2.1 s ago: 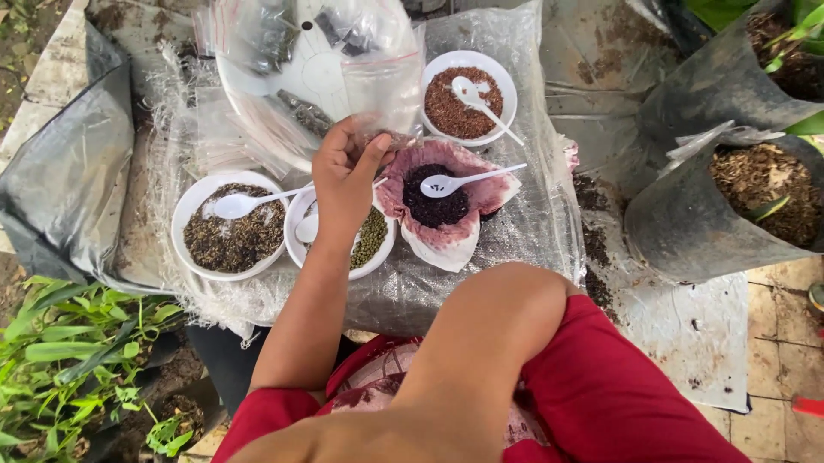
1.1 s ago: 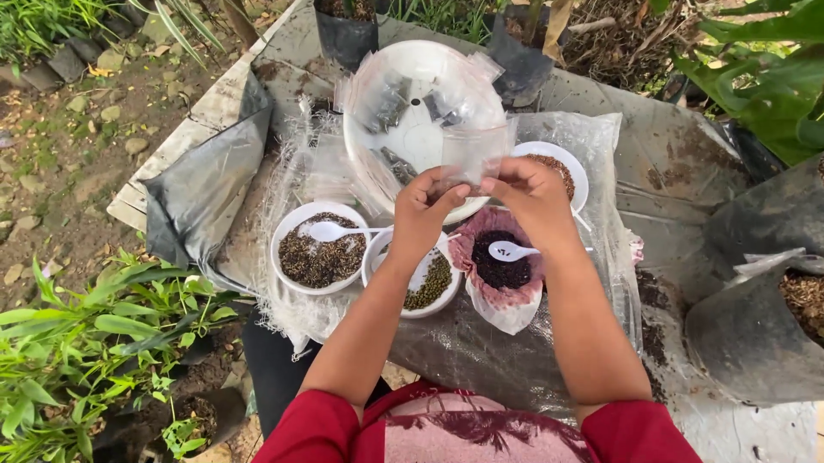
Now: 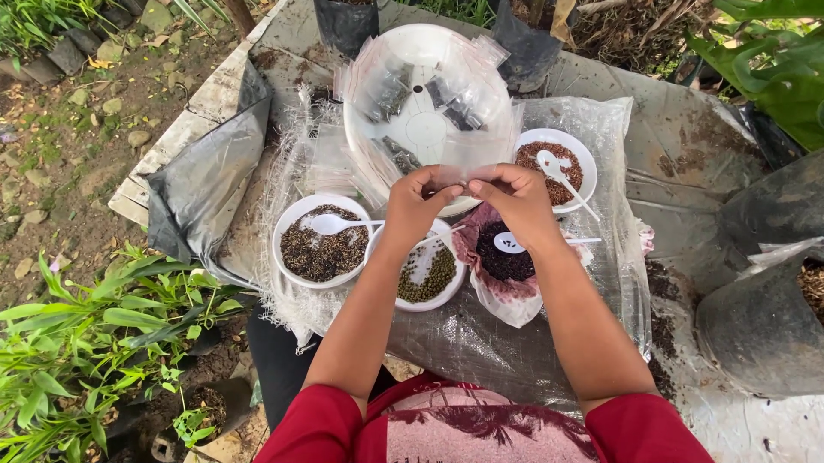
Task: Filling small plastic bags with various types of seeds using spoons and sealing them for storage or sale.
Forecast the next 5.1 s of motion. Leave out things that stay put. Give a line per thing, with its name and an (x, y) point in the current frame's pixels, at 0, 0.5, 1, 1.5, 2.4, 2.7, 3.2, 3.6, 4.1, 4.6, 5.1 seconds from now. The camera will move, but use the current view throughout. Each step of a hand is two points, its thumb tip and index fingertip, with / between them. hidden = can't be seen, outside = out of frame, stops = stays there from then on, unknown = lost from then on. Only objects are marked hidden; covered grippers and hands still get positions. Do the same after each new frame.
small clear zip bag of brown seeds: (472, 157) (474, 161) (469, 173) (467, 184) (512, 128) (455, 143) (461, 158) (459, 155) hidden hidden hidden
left hand: (460, 190)/(455, 169) (462, 190)/(460, 175) (458, 178)/(465, 177) (458, 184)/(458, 184) (457, 218)/(446, 212) (457, 217)/(441, 215) (451, 222)/(441, 215) (452, 217)/(444, 210) (451, 218)/(442, 214) (446, 210)/(432, 202) (387, 169)/(391, 166)
right hand: (470, 183)/(473, 175) (475, 179)/(474, 173) (469, 179)/(467, 175) (466, 191)/(466, 184) (519, 142)/(527, 102) (462, 140)/(471, 100) (468, 144)/(474, 125) (466, 177)/(467, 167) (460, 196)/(445, 177) (444, 198)/(448, 184) (473, 181)/(462, 179)

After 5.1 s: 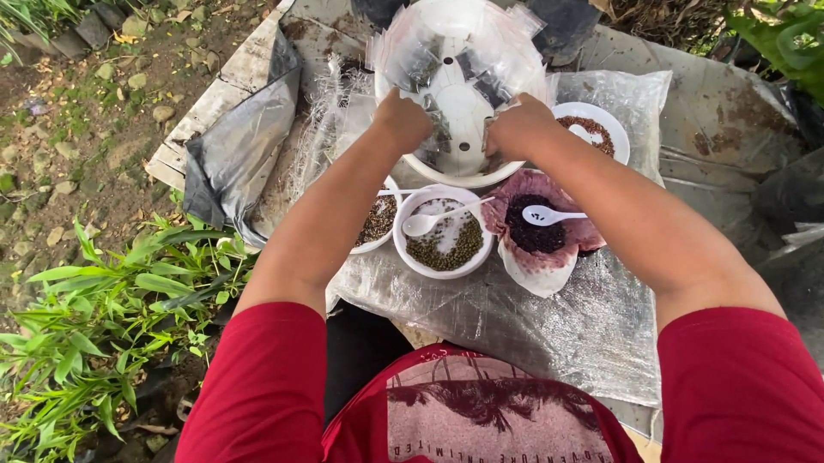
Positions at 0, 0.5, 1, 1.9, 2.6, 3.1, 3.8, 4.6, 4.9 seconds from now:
left hand: (417, 143)/(421, 140) (426, 150)/(420, 141) (406, 86)/(410, 30) (411, 72)/(404, 13) (388, 59)/(377, 7) (377, 40)/(386, 5) (390, 55)/outside (394, 124)/(370, 57) (434, 123)/(417, 74)
right hand: (504, 156)/(493, 154) (496, 146)/(501, 130) (535, 78)/(480, 69) (471, 85)/(447, 57) (429, 74)/(430, 68) (413, 41)/(404, 40) (433, 73)/(432, 84) (434, 114)/(433, 109) (468, 142)/(464, 115)

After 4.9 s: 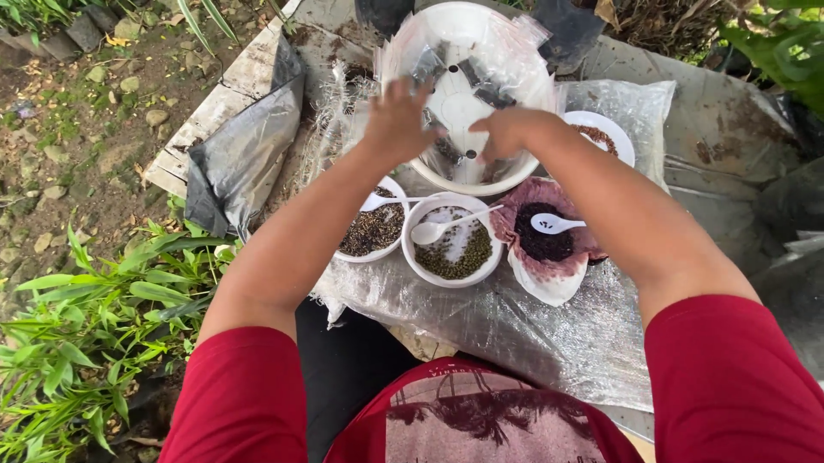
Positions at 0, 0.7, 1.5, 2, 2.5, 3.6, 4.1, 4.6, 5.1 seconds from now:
small clear zip bag for green beans: hidden hidden hidden hidden (343, 128) (413, 181) (437, 191) (437, 210) (425, 216)
left hand: (444, 135)/(427, 85) (462, 167)/(458, 148) (344, 141)/(350, 131) (347, 172)/(347, 160) (348, 178)/(343, 167) (451, 202)/(400, 147) (470, 218)/(427, 163) (457, 222)/(434, 188) (445, 229)/(419, 190)
right hand: (478, 153)/(473, 125) (492, 157)/(487, 136) (403, 127)/(395, 126) (372, 142)/(375, 157) (370, 145)/(374, 160) (423, 174)/(424, 175) (457, 201)/(446, 197) (453, 211)/(436, 213) (446, 219)/(427, 209)

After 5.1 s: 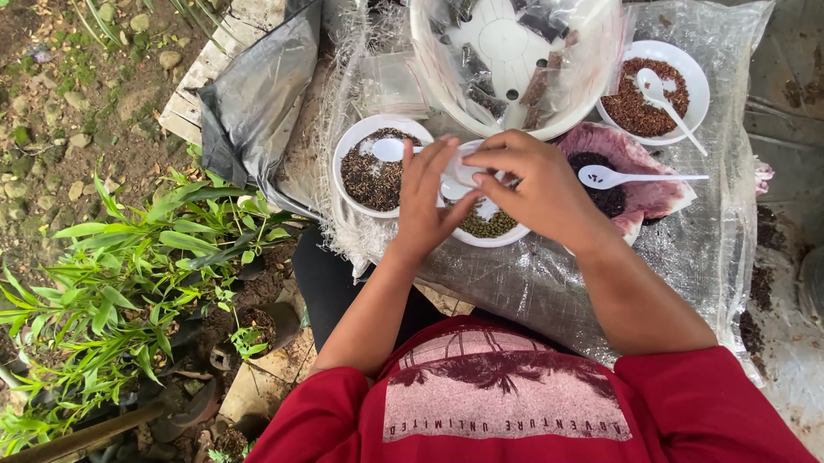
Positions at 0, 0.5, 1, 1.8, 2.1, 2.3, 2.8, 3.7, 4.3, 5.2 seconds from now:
small clear zip bag for green beans: (461, 170) (427, 159) (433, 164) (462, 178) (459, 181) (461, 183) (436, 168) (446, 171) (465, 178) (455, 139)
white plastic spoon: (461, 188) (466, 191) (469, 185) (499, 199) (505, 175) (493, 171) (503, 162) (489, 205) (488, 153) (477, 188)
left hand: (483, 185)/(455, 140) (447, 179)/(410, 132) (450, 184)/(415, 137) (477, 204)/(457, 149) (471, 208)/(461, 155) (486, 207)/(468, 153) (432, 173)/(442, 136) (440, 191)/(454, 147) (478, 197)/(464, 148) (436, 169)/(445, 140)
right hand: (486, 174)/(465, 162) (491, 183)/(484, 180) (485, 176)/(480, 176) (519, 189)/(516, 189) (540, 166)/(535, 165) (523, 166)/(513, 169) (535, 165)/(524, 158) (512, 198)/(506, 198) (526, 158)/(515, 146) (472, 168)/(473, 160)

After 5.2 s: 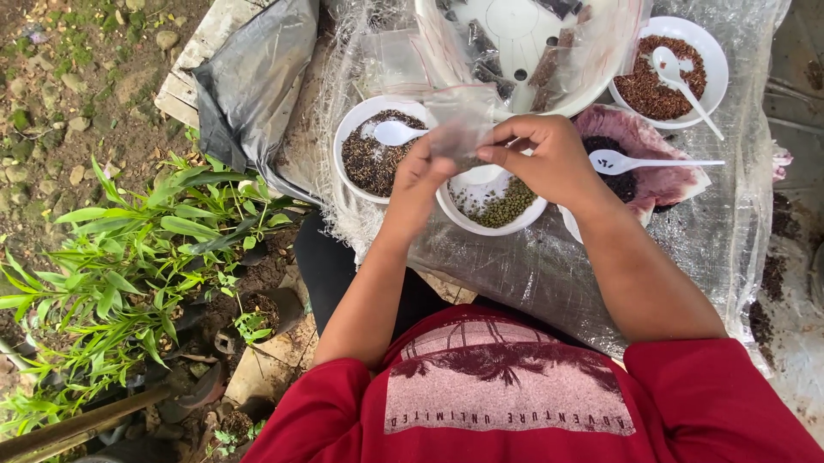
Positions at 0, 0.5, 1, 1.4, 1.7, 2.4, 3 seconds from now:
small clear zip bag for green beans: (461, 123) (474, 119) (475, 127) (473, 129) (482, 135) (550, 48) outside
left hand: (441, 155)/(451, 124) (465, 160)/(459, 133) (469, 161)/(461, 136) (472, 162)/(468, 141) (473, 161)/(470, 141) (486, 187)/(463, 136) (477, 191)/(460, 146)
right hand: (478, 154)/(480, 146) (477, 158)/(478, 139) (479, 164)/(475, 146) (484, 151)/(481, 146) (487, 146)/(486, 139) (532, 66)/(527, 60) outside

